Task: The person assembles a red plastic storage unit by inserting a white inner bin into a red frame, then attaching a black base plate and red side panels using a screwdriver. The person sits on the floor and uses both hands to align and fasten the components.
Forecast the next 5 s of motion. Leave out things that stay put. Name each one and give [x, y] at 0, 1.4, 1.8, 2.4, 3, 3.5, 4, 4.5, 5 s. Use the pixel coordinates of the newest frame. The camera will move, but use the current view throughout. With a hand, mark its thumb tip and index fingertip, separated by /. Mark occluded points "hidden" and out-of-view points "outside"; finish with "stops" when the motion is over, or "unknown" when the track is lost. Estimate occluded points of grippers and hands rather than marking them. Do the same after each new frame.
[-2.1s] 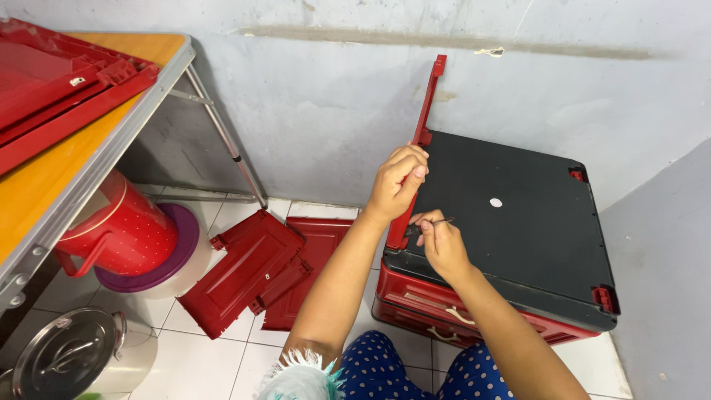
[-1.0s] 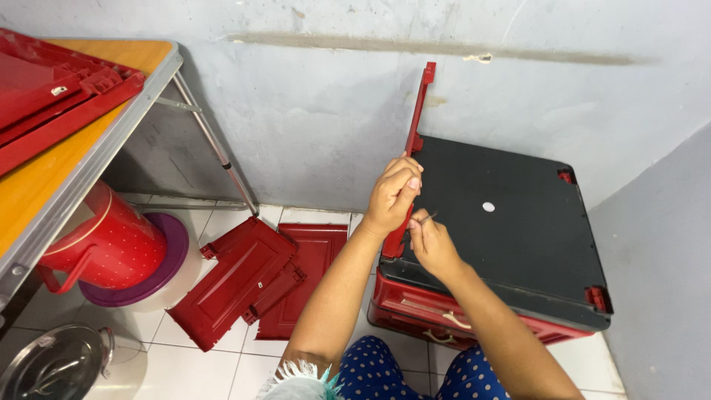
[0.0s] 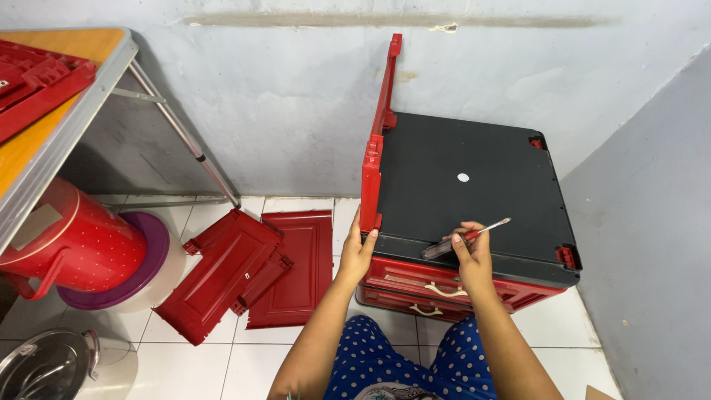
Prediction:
screwdriver: [464, 238] [397, 261] [390, 255] [390, 246] [407, 247] [406, 241] [482, 254] [537, 275] [530, 302]
red drawer unit with black top: [463, 211] [460, 215] [459, 216] [458, 217] [459, 218] [461, 219] [468, 222] [495, 232] [498, 233]
red plastic side panel: [380, 133] [380, 133] [380, 133] [380, 133] [380, 133] [380, 133] [389, 146] [447, 185] [451, 186]
left hand: [376, 229]/[360, 204] [365, 231]/[363, 210] [366, 231]/[363, 211] [364, 232]/[361, 211] [365, 231]/[362, 210] [365, 233]/[362, 212] [372, 241]/[371, 222] [474, 298]/[450, 264] [476, 311]/[455, 261]
right hand: [456, 234]/[463, 223] [403, 281]/[394, 254] [396, 273]/[388, 248] [404, 263]/[386, 240] [410, 263]/[409, 243] [417, 260]/[413, 238] [475, 267]/[475, 256] [527, 283]/[532, 271] [524, 318]/[537, 292]

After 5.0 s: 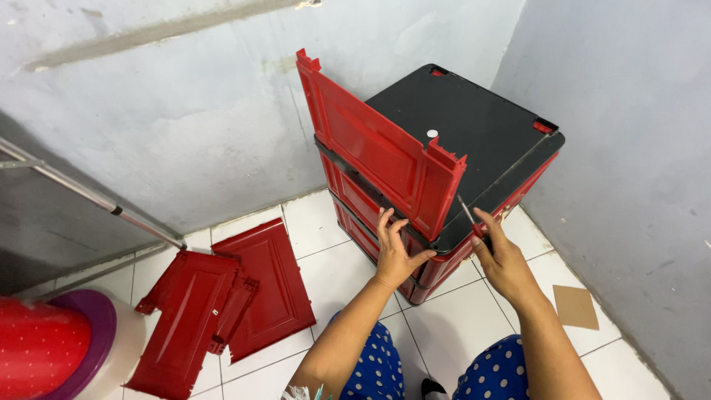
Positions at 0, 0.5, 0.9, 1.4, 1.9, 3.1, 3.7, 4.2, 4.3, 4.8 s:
screwdriver: [475, 227] [453, 260] [449, 260] [475, 273] [507, 240] [501, 184] [487, 193] [467, 263] [467, 261] [496, 254]
red drawer unit with black top: [431, 178] [422, 179] [423, 184] [437, 184] [450, 183] stops
left hand: [437, 255]/[404, 218] [432, 263]/[403, 221] [433, 261]/[407, 224] [440, 264]/[411, 225] [471, 150]/[466, 145] [469, 155]/[456, 165] stops
right hand: [475, 242]/[478, 216] [454, 278]/[446, 248] [449, 270]/[443, 246] [472, 281]/[469, 265] [500, 241]/[499, 236] [484, 182]/[478, 185] [475, 196]/[467, 193] [468, 278]/[459, 252] [467, 273]/[459, 248] [483, 253]/[476, 248]

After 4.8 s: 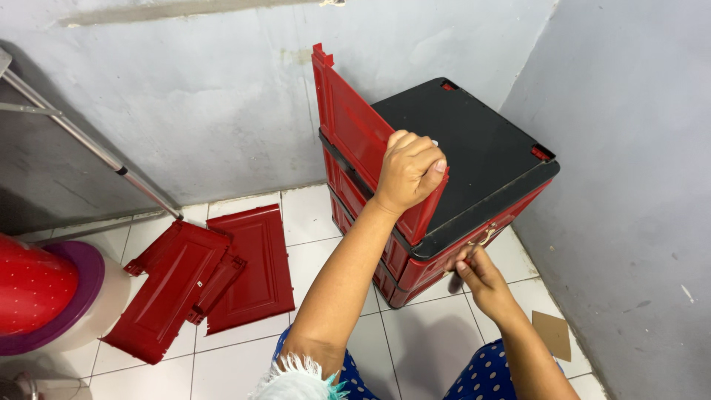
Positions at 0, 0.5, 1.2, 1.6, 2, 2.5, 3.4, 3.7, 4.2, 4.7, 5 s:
screwdriver: [467, 262] [510, 218] [478, 96] [477, 101] [514, 110] [474, 212] [441, 228] [393, 231] [411, 201] [495, 176] [498, 183]
red drawer unit with black top: [435, 187] [435, 187] [435, 187] [435, 187] [435, 187] [438, 189] [428, 186] [408, 186] [395, 183] stops
red plastic side panel: [363, 143] [365, 141] [373, 149] [373, 151] [368, 152] [372, 151] [354, 144] [320, 131] [302, 115] [299, 113] [297, 108]
left hand: [445, 158]/[437, 168] [441, 147]/[445, 156] [415, 117]/[406, 139] [411, 119]/[406, 139] [407, 121]/[408, 137] [437, 238]/[396, 210] [388, 235]/[361, 199] [337, 221]/[316, 185] [318, 208]/[288, 190] [335, 216]/[294, 213] [331, 214]/[291, 211]
right hand: [455, 260]/[450, 254] [523, 210]/[514, 203] [498, 24]/[487, 96] [490, 34]/[484, 100] [545, 59]/[517, 107] [466, 211]/[463, 197] [434, 228]/[438, 209] [387, 237]/[394, 216] [403, 199]/[399, 189] [478, 184]/[488, 173] [487, 193]/[493, 171]

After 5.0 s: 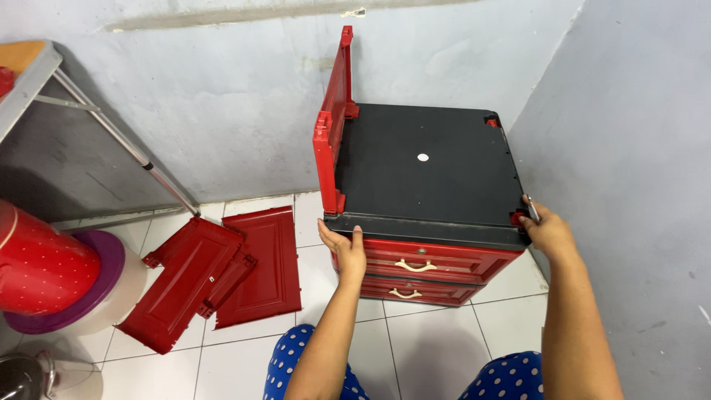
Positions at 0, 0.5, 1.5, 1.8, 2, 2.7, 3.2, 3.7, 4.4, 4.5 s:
screwdriver: [532, 211] [491, 278] [564, 209] [538, 202] [537, 194] [583, 238] [589, 242] [586, 288] [570, 228] [562, 227]
red drawer unit with black top: [422, 197] [429, 212] [422, 209] [416, 207] [418, 206] [453, 217] [463, 215] [480, 211] [473, 211] [473, 212]
red plastic side panel: [334, 120] [360, 99] [365, 96] [361, 92] [360, 91] [415, 90] [444, 84] [493, 82] stops
left hand: [357, 228]/[317, 220] [328, 198]/[303, 191] [361, 215]/[329, 209] [350, 208]/[319, 202] [347, 207]/[317, 201] [415, 244]/[381, 221] [419, 271]/[406, 244] [390, 227]/[381, 205] [407, 211]/[391, 196] [405, 212]/[391, 195]
right hand: [520, 220]/[528, 198] [492, 279]/[514, 254] [557, 194]/[548, 189] [534, 180]/[538, 165] [533, 182]/[533, 165] [583, 228]/[586, 210] [588, 232]/[593, 215] [592, 269]/[595, 254] [581, 201]/[563, 217] [567, 200]/[552, 218]

